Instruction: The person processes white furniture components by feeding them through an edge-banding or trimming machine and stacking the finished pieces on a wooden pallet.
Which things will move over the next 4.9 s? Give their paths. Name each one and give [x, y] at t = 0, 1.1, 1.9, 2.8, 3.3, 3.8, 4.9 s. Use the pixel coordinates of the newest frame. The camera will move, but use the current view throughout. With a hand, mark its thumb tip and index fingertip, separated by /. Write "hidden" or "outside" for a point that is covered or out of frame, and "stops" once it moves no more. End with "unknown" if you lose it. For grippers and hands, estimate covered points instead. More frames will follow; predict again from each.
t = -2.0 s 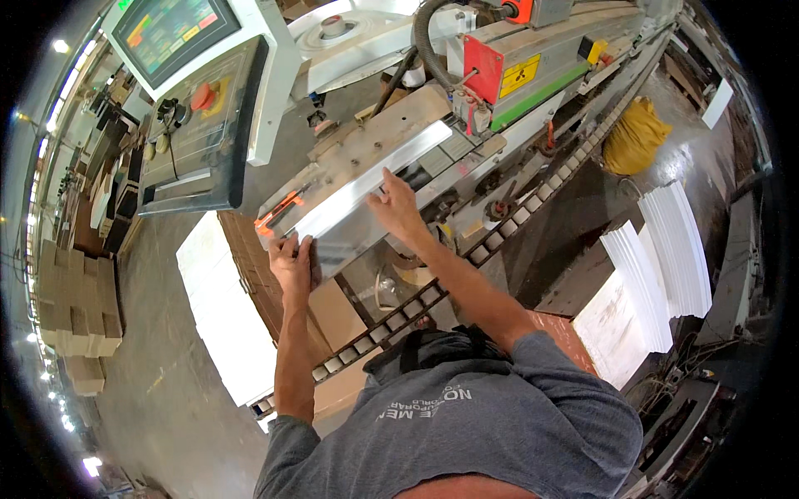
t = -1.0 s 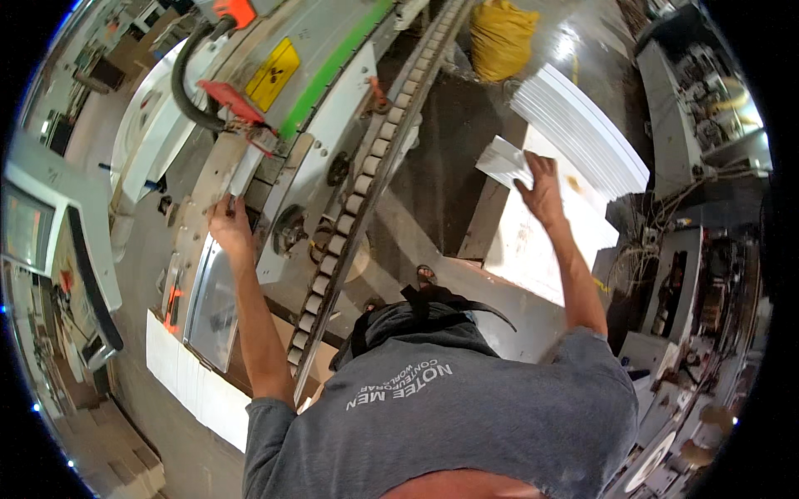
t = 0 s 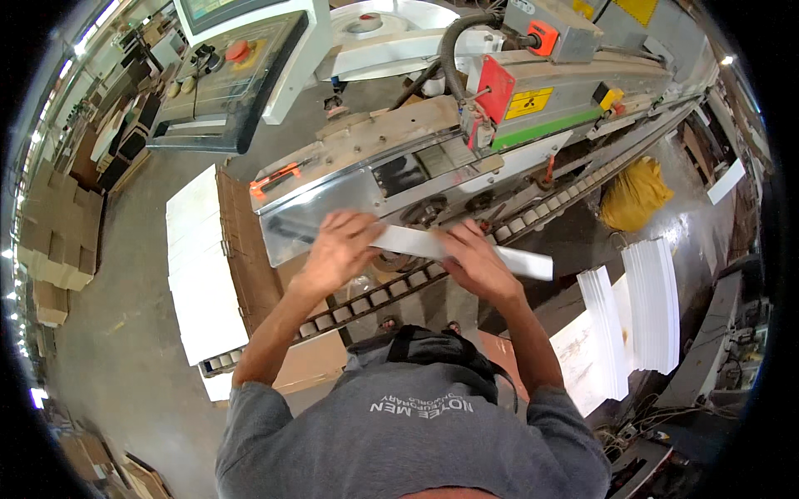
long white board strip: [431, 246] [352, 176] [422, 147] hidden hidden hidden hidden
long white board strip: [611, 331] [611, 331] [611, 331] [613, 322] [443, 241] [352, 185] [406, 155]
left hand: [378, 257]/[384, 230] [283, 219]/[278, 209] [373, 176]/[367, 169] [445, 199]/[449, 189] [382, 251]/[388, 225] [300, 227]/[292, 211] [353, 186]/[346, 176]
right hand: [447, 262]/[437, 231] [344, 196]/[364, 174] [434, 179]/[447, 157] [607, 339]/[619, 320] [456, 259]/[450, 227] [361, 209]/[370, 187] [412, 166]/[437, 144]

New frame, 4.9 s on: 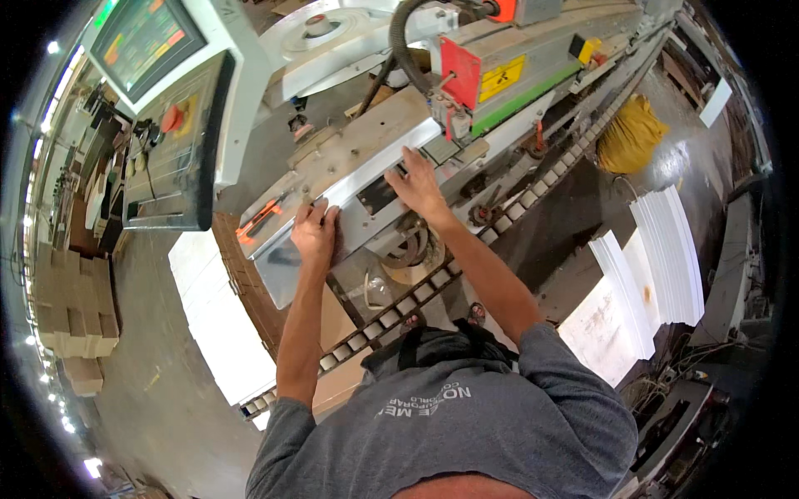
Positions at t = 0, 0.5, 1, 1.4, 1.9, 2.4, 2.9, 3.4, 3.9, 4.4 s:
long white board strip: [380, 165] [416, 135] hidden hidden hidden hidden hidden hidden hidden hidden
long white board strip: [630, 292] [629, 290] [627, 282] [495, 266] [323, 226] [313, 216] [333, 196] [389, 160] [425, 138] hidden
left hand: [335, 210]/[325, 202] [383, 165]/[374, 157] [409, 184]/[405, 170] [429, 264]/[435, 232] [292, 272]/[287, 261] [277, 266]/[264, 258] [282, 257]/[272, 248] [340, 207]/[329, 199] [384, 161]/[378, 150] [428, 217]/[426, 195]
right hand: [389, 174]/[408, 144] [591, 260]/[606, 235] [624, 292]/[630, 272] [516, 260]/[505, 232] [347, 241]/[348, 216] [330, 229]/[343, 200] [333, 218]/[347, 188] [409, 185]/[415, 159] [614, 282]/[628, 261] [625, 294]/[629, 281]

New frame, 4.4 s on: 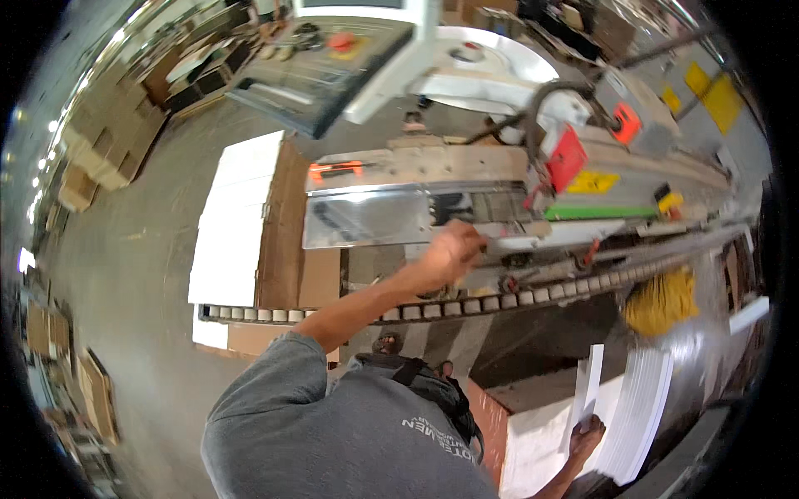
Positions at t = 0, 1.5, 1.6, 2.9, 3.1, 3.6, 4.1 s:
long white board strip: [586, 412] [397, 196] [399, 195] [488, 191] [506, 190] hidden hidden
long white board strip: hidden [582, 423] [582, 423] [582, 423] [584, 418] [586, 394] [447, 257]
left hand: [481, 258]/[491, 240] [326, 212]/[321, 198] [325, 212]/[319, 198] [453, 196]/[445, 183] [473, 200]/[469, 187] [486, 278]/[501, 263] [364, 261]/[379, 243]
right hand: [582, 430]/[592, 421] [404, 217]/[426, 205] [404, 216]/[426, 206] [554, 330]/[573, 315] [571, 413]/[596, 401] [575, 411]/[591, 394] [438, 270]/[436, 242]

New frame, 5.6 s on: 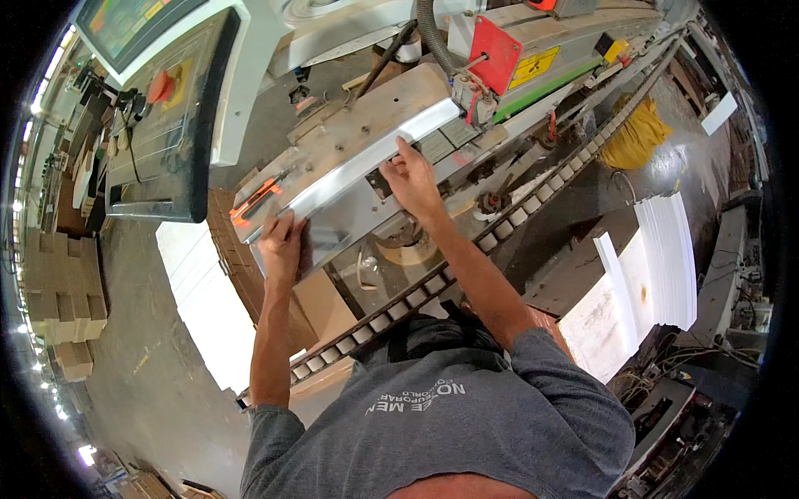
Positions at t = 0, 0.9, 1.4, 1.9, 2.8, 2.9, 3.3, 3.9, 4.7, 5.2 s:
long white board strip: [372, 160] [455, 118] hidden hidden hidden hidden hidden hidden hidden hidden
long white board strip: [623, 292] [624, 288] [610, 275] [412, 228] [345, 180] [344, 179] [379, 154] [435, 122] hidden hidden
long white board strip: hidden hidden [619, 291] [619, 291] [619, 291] [619, 291] [619, 291] [619, 291] [556, 249] [368, 211]
left hand: [300, 221]/[293, 215] [428, 159]/[427, 146] [487, 250]/[508, 229] [326, 267]/[320, 243] [277, 242]/[271, 232] [278, 241]/[272, 230] [312, 211]/[307, 201] [380, 149]/[376, 139] [480, 245]/[501, 226] [307, 258]/[301, 236]
right hand: [383, 165]/[395, 140] [607, 291]/[623, 271] [601, 288]/[606, 264] [405, 242]/[393, 217] [348, 197]/[365, 168] [347, 196]/[364, 166] [378, 162]/[400, 136] [532, 224]/[541, 203] [574, 278]/[578, 248] [381, 224]/[376, 199]

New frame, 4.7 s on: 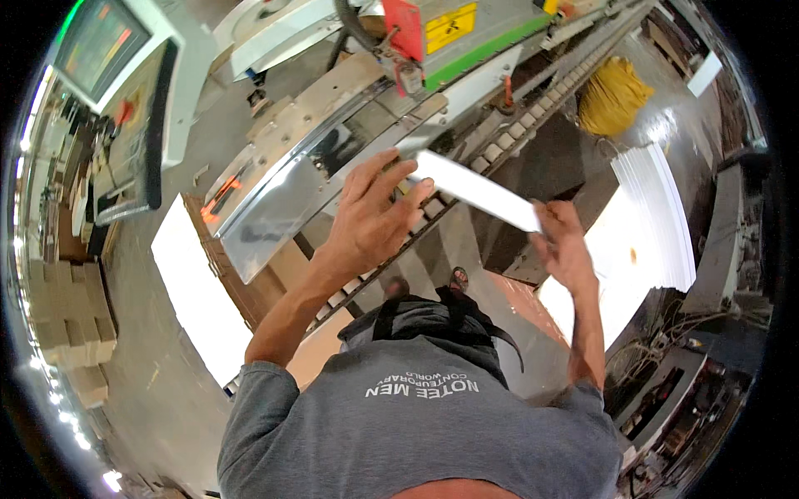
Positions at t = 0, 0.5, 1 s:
long white board strip: [514, 210] [314, 190] [293, 174]
left hand: [412, 206]/[425, 183] [271, 242]/[263, 222] [246, 239]/[235, 229]
right hand: [539, 239]/[538, 206] [329, 201]/[321, 178] [307, 190]/[317, 159]

